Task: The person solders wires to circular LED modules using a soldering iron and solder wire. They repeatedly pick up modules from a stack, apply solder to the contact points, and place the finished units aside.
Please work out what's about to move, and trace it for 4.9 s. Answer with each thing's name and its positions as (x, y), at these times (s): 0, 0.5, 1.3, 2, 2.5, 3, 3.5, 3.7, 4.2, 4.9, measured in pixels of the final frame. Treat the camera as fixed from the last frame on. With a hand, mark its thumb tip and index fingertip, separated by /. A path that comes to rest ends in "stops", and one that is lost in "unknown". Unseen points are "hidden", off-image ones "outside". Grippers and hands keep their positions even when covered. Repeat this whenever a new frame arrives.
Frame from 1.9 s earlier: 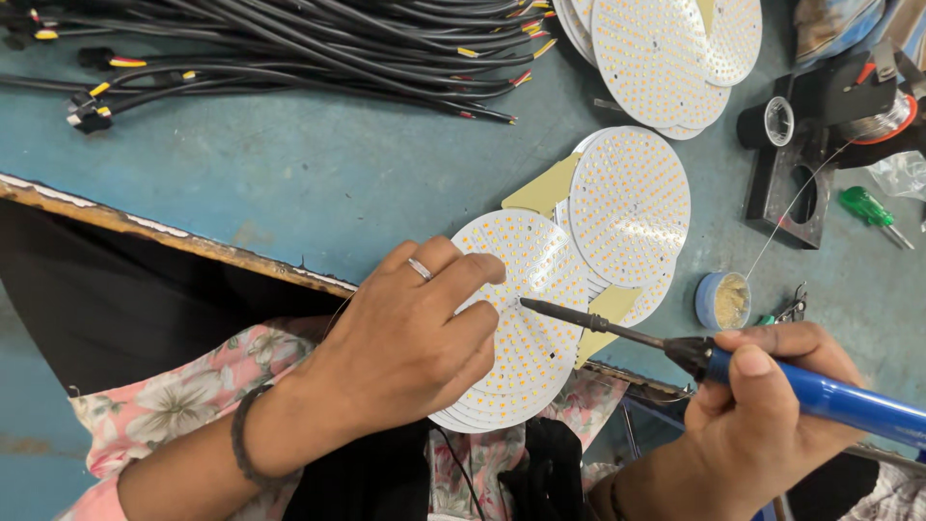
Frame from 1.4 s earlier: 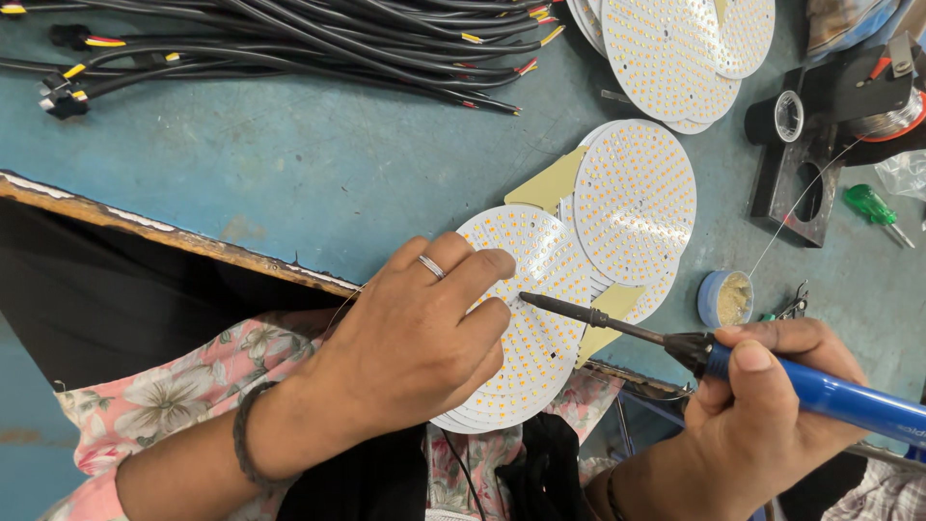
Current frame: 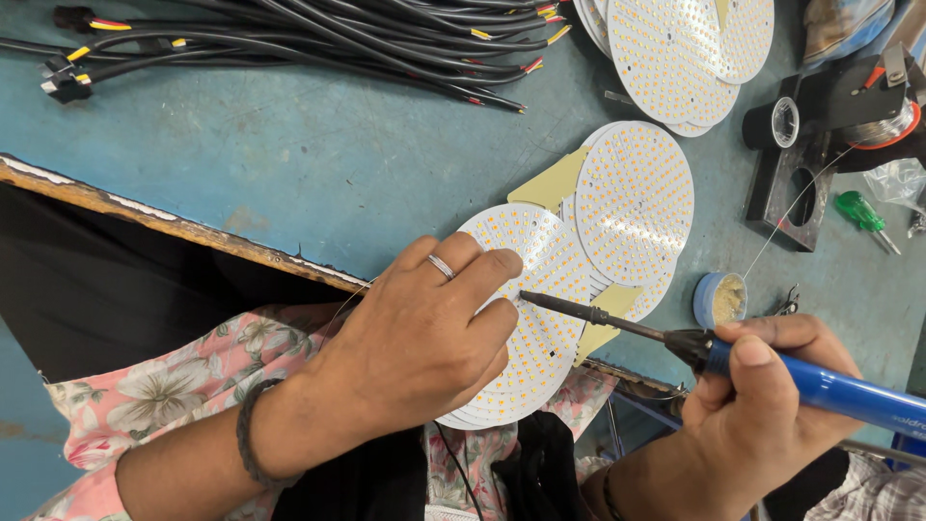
blue soldering iron: (716, 353) (717, 354) (730, 374) (715, 368) (713, 363) (722, 370) (706, 360) (705, 360) (774, 389) (683, 349)
left hand: (500, 344)/(484, 325) (498, 331)/(484, 321) (500, 342)/(492, 332) (502, 346)/(492, 335) (507, 338)/(497, 330) (494, 334)/(477, 327) (490, 326)/(479, 317) (492, 322)/(483, 312) (521, 194)/(489, 185) (528, 207)/(493, 186)
right hand: (762, 342)/(765, 344) (762, 343)/(773, 345) (786, 368)/(805, 368) (753, 355)/(749, 367) (748, 347)/(741, 364) (772, 358)/(786, 365) (741, 343)/(738, 352) (740, 346)/(735, 355) (824, 393)/(845, 394) (708, 333)/(693, 342)

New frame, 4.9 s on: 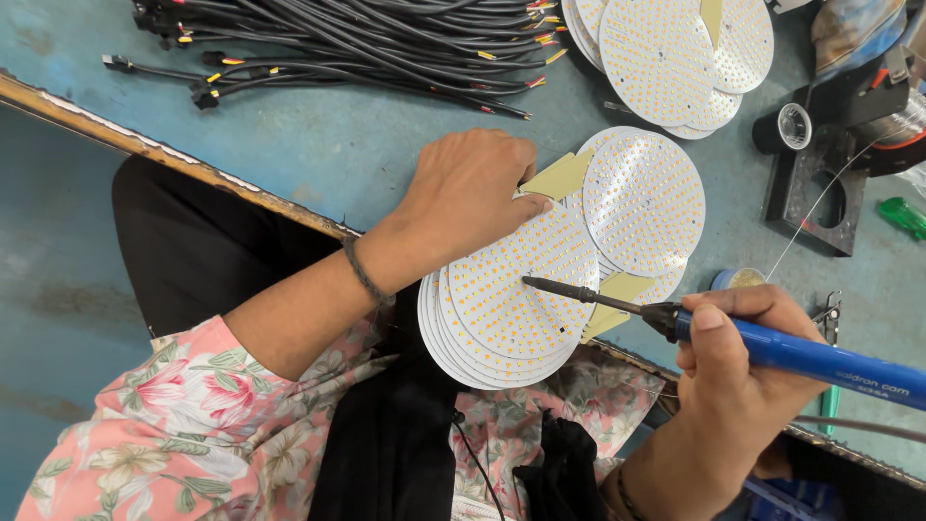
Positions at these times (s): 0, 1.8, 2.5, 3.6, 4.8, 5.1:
blue soldering iron: (686, 326) (828, 382) (778, 279) (797, 293) (798, 285) (798, 282)
length of thin solder wire: hidden hidden (371, 207) (372, 212) (371, 185) (372, 185)
right hand: (707, 307)/(698, 320) (866, 374)/(844, 375) (803, 262)/(794, 272) (834, 280)/(822, 292) (835, 267)/(826, 281) (833, 265)/(825, 279)

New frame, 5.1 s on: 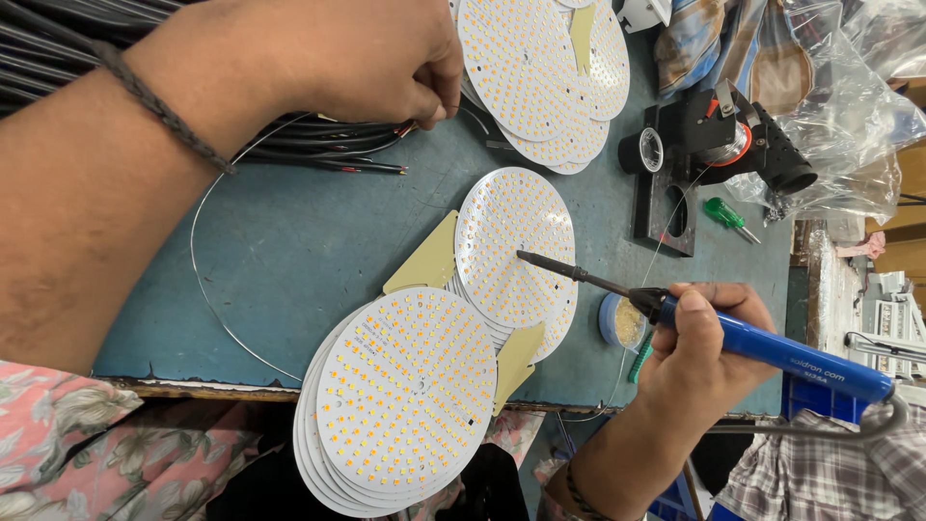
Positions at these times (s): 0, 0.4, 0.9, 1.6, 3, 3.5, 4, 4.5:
blue soldering iron: (670, 310) (668, 309) (694, 316) (673, 303) (677, 305) (676, 301) (676, 299) (680, 289)
length of thin solder wire: (194, 253) (205, 288) (273, 315) (280, 327) (280, 337) stops
left hand: (430, 115)/(439, 109) (519, 142)/(506, 149) (524, 213)/(513, 208) (498, 245)/(490, 241) (497, 255)/(489, 250) (500, 250)/(490, 249) stops
right hand: (697, 295)/(690, 305) (694, 294)/(689, 306) (728, 305)/(716, 310) (700, 289)/(690, 299) (706, 290)/(696, 303) (701, 283)/(694, 295) (704, 283)/(703, 290) (715, 271)/(713, 279)

